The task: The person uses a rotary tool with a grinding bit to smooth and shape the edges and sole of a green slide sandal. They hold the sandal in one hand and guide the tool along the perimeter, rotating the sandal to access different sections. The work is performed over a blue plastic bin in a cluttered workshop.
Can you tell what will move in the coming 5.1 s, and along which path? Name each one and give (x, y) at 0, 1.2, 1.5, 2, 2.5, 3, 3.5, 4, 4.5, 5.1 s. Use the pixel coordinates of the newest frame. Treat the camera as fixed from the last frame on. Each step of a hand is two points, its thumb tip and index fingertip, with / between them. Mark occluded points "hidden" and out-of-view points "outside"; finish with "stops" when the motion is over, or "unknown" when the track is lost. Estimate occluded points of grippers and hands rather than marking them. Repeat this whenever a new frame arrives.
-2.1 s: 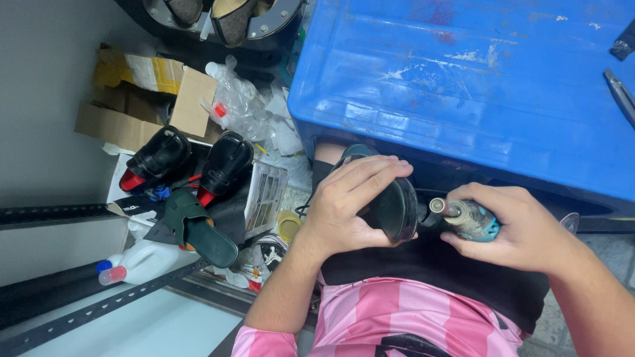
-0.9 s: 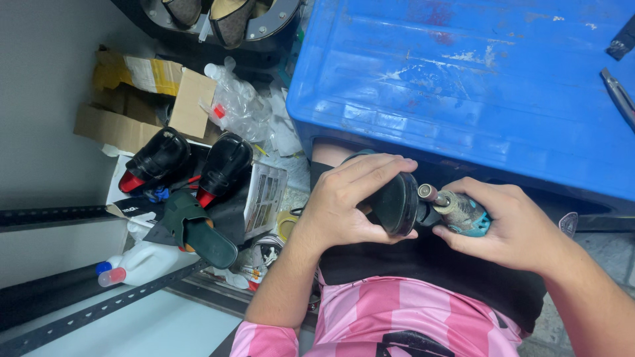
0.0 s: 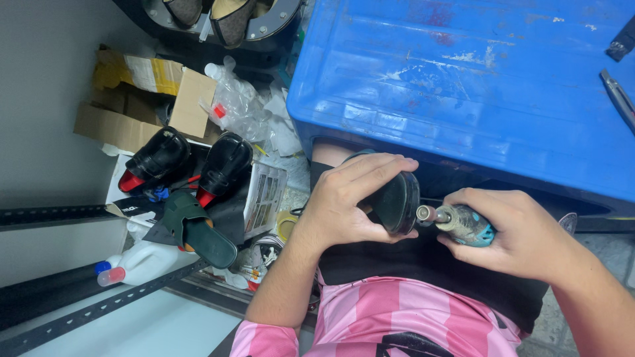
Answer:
teal rotary tool: (464, 224) (463, 232) (470, 225) (468, 220) (474, 219) (466, 235) (471, 227) (508, 206) (477, 211) (471, 212)
left hand: (411, 234)/(412, 163) (412, 231)/(411, 163) (412, 235)/(413, 163) (412, 235)/(413, 163) (412, 235)/(413, 163) (410, 232)/(414, 162) (413, 235)/(414, 163) (417, 232)/(410, 148) (423, 236)/(415, 163) (426, 239)/(420, 164)
right hand: (447, 246)/(444, 209) (450, 254)/(445, 220) (453, 248)/(448, 211) (445, 244)/(444, 202) (454, 241)/(452, 204) (454, 257)/(449, 221) (457, 249)/(453, 214) (480, 227)/(488, 187) (456, 231)/(458, 190) (450, 232)/(454, 191)

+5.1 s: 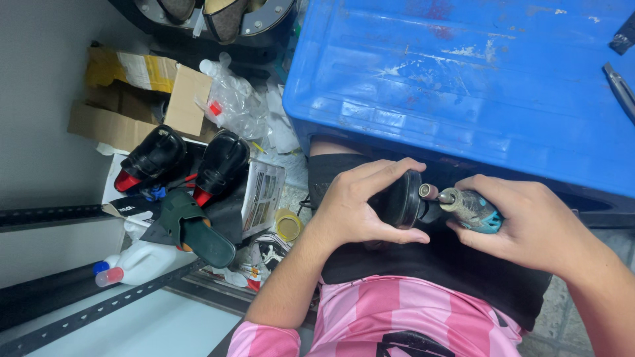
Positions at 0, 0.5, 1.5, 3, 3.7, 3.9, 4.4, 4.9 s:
green slide sandal with black sole: (394, 203) (393, 203) (393, 204) (393, 201) (395, 203) (396, 203) (394, 201) (382, 225)
teal rotary tool: (470, 210) (472, 218) (478, 215) (468, 226) (471, 216) (474, 217) (468, 222) (475, 203)
left hand: (425, 239)/(419, 162) (424, 238)/(417, 163) (424, 239)/(417, 163) (423, 236)/(416, 160) (425, 238)/(420, 163) (426, 238)/(419, 162) (425, 234)/(418, 160) (416, 214)/(408, 142)
right hand: (449, 231)/(453, 189) (456, 240)/(457, 195) (462, 237)/(461, 197) (455, 246)/(456, 209) (456, 240)/(456, 197) (457, 240)/(458, 197) (458, 244)/(457, 203) (454, 222)/(462, 185)

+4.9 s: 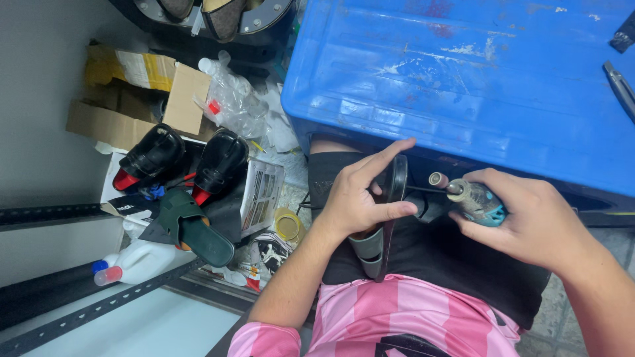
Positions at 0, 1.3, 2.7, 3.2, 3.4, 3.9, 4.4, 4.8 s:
teal rotary tool: (476, 202) (457, 204) (455, 209) (457, 197) (452, 209) (457, 201) (462, 195) (458, 195)
left hand: (417, 213)/(409, 141) (398, 195)/(409, 153) stops
right hand: (455, 221)/(462, 185) (443, 225)/(448, 188) (443, 232)/(442, 193) (444, 221)/(446, 180) (442, 232)/(441, 191) (444, 225)/(444, 183) stops

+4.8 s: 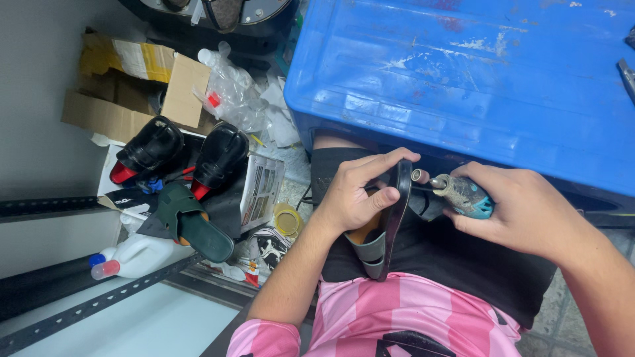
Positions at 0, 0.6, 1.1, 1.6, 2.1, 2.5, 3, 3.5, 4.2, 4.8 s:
green slide sandal with black sole: (386, 223) (383, 226) (392, 241) (395, 246) stops
teal rotary tool: (463, 195) (472, 203) (489, 188) (479, 190) (474, 187) (471, 201) (476, 189) (477, 190) (495, 194) (496, 204)
left hand: (401, 196)/(412, 155) (411, 216)/(407, 142) (417, 209)/(421, 132) (410, 192)/(426, 144) (413, 190)/(428, 145) (411, 190)/(426, 144) (412, 193)/(428, 146) (414, 193)/(429, 148) (407, 195)/(424, 149) (379, 196)/(428, 155)
right hand: (447, 221)/(451, 181) (454, 223)/(457, 185) (469, 208)/(475, 168) (462, 213)/(471, 173) (457, 209)/(466, 172) (457, 224)/(459, 183) (461, 215)/(463, 171) (462, 216)/(466, 171) (468, 216)/(477, 181) (468, 226)/(475, 179)

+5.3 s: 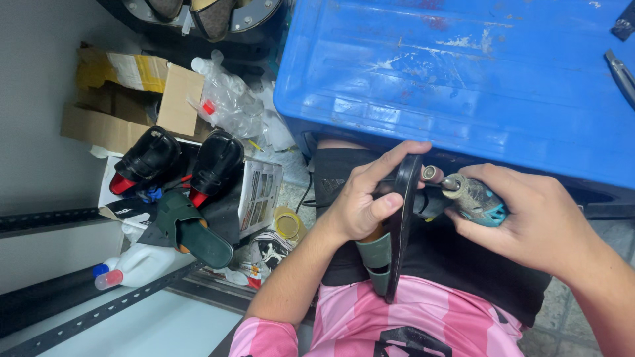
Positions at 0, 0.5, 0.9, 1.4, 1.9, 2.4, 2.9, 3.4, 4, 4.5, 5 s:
teal rotary tool: (474, 199) (470, 198) (465, 204) (466, 201) (473, 207) (496, 193) (484, 185) (476, 188) (472, 189) (468, 201) (479, 190)
left hand: (401, 200)/(421, 143) (404, 199)/(420, 148) (406, 199)/(420, 147) (406, 197)/(421, 145) (392, 193)/(420, 145) (364, 185)/(420, 149) (412, 177)/(433, 132) (411, 179)/(427, 136) (410, 180)/(427, 137) (411, 178)/(427, 139) (413, 183)/(431, 140)
right hand: (454, 220)/(461, 173) (447, 218)/(456, 180) (448, 227)/(449, 182) (450, 224)/(449, 179) (454, 229)/(456, 188) (469, 215)/(479, 173) (465, 204)/(474, 164) (464, 209)/(466, 167) (458, 211)/(464, 170) (456, 221)/(458, 180) (461, 211)/(468, 171)

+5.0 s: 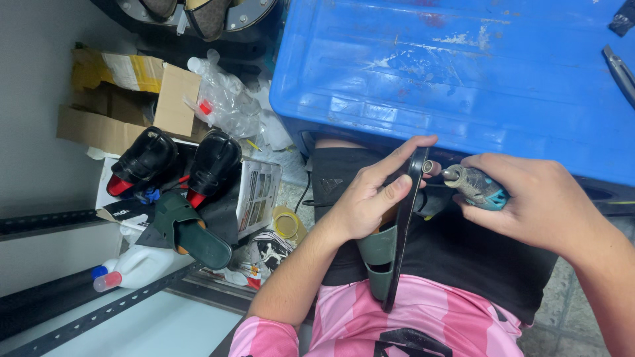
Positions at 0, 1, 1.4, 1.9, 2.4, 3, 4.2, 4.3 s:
green slide sandal with black sole: (395, 230) (393, 231) (394, 231) (396, 226) (398, 226) (402, 200) (417, 146) (392, 161)
teal rotary tool: (477, 186) (470, 195) (473, 189) (510, 188) (523, 182) (539, 157) (528, 145) (499, 148)
left hand: (411, 180)/(428, 137) (409, 179)/(426, 138) (409, 179)/(426, 138) (376, 172)/(418, 144) (371, 166)/(410, 154) (414, 185)/(423, 155) (433, 103)/(445, 72) (403, 125)/(407, 93)
right hand: (460, 207)/(466, 167) (455, 217)/(457, 176) (458, 210)/(461, 167) (482, 211)/(489, 171) (490, 202)/(504, 170) (504, 178)/(521, 150) (498, 161)/(518, 127) (478, 165)/(494, 126)

